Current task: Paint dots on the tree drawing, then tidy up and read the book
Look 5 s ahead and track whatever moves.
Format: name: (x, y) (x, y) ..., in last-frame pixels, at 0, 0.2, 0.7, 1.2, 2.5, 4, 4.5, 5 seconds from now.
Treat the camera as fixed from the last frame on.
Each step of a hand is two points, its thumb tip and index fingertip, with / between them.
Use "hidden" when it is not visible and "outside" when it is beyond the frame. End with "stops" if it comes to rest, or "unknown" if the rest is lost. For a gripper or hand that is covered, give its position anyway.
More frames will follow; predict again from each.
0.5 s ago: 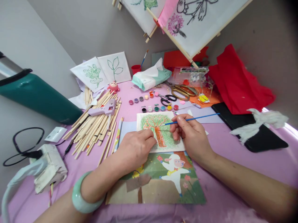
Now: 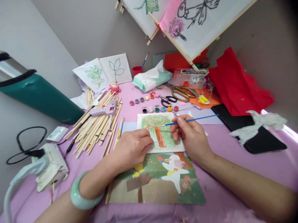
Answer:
thin blue paintbrush: (189, 121) (189, 121) (189, 121) (188, 121) (192, 122) (185, 121) (195, 123) (169, 166)
left hand: (150, 142)/(153, 145) (148, 136)/(151, 136) (152, 135)/(155, 136) (152, 138)/(156, 141) (146, 145)/(143, 133) (141, 140)/(141, 137) (140, 137)/(142, 135) (158, 164)/(156, 171)
right hand: (178, 118)/(175, 122) (178, 117)/(175, 122) (179, 117)/(175, 121) (178, 117)/(175, 121) (173, 122)/(170, 124) (169, 128)/(169, 132) (174, 128)/(169, 129) (158, 155)/(146, 151)

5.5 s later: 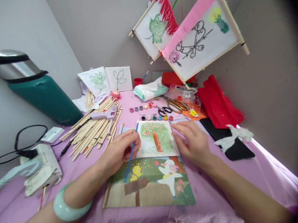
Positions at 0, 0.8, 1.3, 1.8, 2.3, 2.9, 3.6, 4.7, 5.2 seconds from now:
thin blue paintbrush: (132, 149) (131, 138) (131, 142) (132, 140) (134, 140) stops
white marker with green tip: (183, 135) (186, 117) (174, 130) (170, 132) (169, 133) (169, 133) (169, 134) (167, 135) (167, 137)
left hand: (141, 135)/(136, 146) (136, 133)/(138, 139) (138, 139)/(133, 143) (137, 143)/(136, 145) (137, 142)/(137, 144) stops
right hand: (175, 136)/(170, 127) (195, 124)/(192, 119) (169, 124)/(171, 127) (164, 130)/(166, 134) (162, 132)/(164, 134) (161, 133)/(163, 135) (162, 134)/(164, 136) (160, 137)/(161, 138) (159, 140)/(161, 140)

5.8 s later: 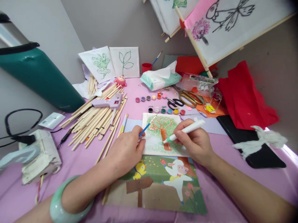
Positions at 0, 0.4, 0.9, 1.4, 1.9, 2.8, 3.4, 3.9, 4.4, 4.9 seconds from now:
white marker with green tip: (183, 131) (182, 133) (182, 133) (182, 133) (182, 133) (178, 136) (182, 133) stops
left hand: (142, 138)/(143, 137) (142, 139)/(143, 137) (142, 138)/(143, 137) (142, 138)/(143, 137) (142, 138)/(143, 131) (143, 138)/(145, 127) stops

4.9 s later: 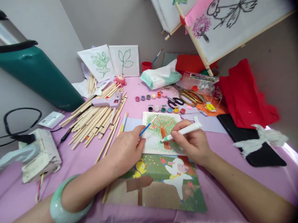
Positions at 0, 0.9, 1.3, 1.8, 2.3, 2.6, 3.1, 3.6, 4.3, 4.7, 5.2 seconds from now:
thin blue paintbrush: (140, 134) (140, 134) (141, 134) (137, 131) (134, 123) (136, 123) (133, 121) (133, 123) (133, 127) (135, 127) (134, 125)
white marker with green tip: (181, 132) (177, 135) (176, 136) (209, 112) (201, 119) (196, 122) stops
small canvas with tree drawing: (163, 133) (163, 133) (163, 133) (163, 133) (163, 133) (163, 133) (165, 133) (171, 128) (175, 132) (174, 136) (171, 134)
left hand: (143, 138)/(146, 126) (143, 137)/(145, 127) (143, 137)/(145, 127) (142, 134)/(145, 126) (138, 126)/(140, 125) (141, 127)/(139, 127) (143, 128)/(140, 128) unknown
right hand: (172, 133)/(173, 135) (169, 137)/(169, 138) (168, 138)/(168, 139) (200, 110)/(197, 110) (206, 127)/(193, 116) (199, 128)/(194, 122) (189, 136)/(188, 130) (201, 134)/(198, 123) (201, 136)/(197, 132) (199, 139)/(194, 138) (198, 137)/(191, 125)

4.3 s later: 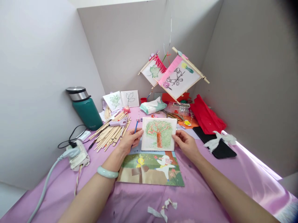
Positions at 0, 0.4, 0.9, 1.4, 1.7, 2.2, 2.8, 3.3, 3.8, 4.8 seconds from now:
right hand: (173, 135)/(173, 135) (171, 136)/(172, 138) (172, 136)/(170, 131) (172, 135)/(171, 133) (174, 134)/(172, 135) (185, 129)/(181, 131) (170, 139)/(172, 142) (172, 136)/(175, 141) (172, 136)/(177, 142) (171, 137)/(173, 142)

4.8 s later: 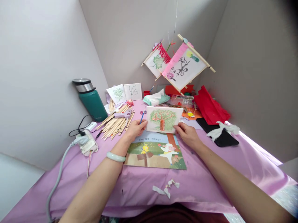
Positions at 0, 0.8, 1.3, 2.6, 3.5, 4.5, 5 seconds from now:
thin blue paintbrush: (141, 121) (144, 125) (146, 126) (140, 123) (156, 107) (167, 111) (168, 110)
small canvas with tree drawing: (163, 120) (167, 126) (169, 132) (179, 126) (169, 136) stops
left hand: (150, 121)/(148, 124) (154, 126)/(148, 131) (155, 129)/(150, 134) (143, 117)/(145, 124) (158, 100)/(164, 104) (151, 118)/(152, 119) (150, 117)/(152, 116)
right hand: (175, 127)/(177, 132) (179, 122)/(175, 122) (181, 120)/(177, 122) (191, 116)/(187, 118) (155, 109)/(157, 113) (166, 114)/(167, 116) (168, 112)/(167, 113)

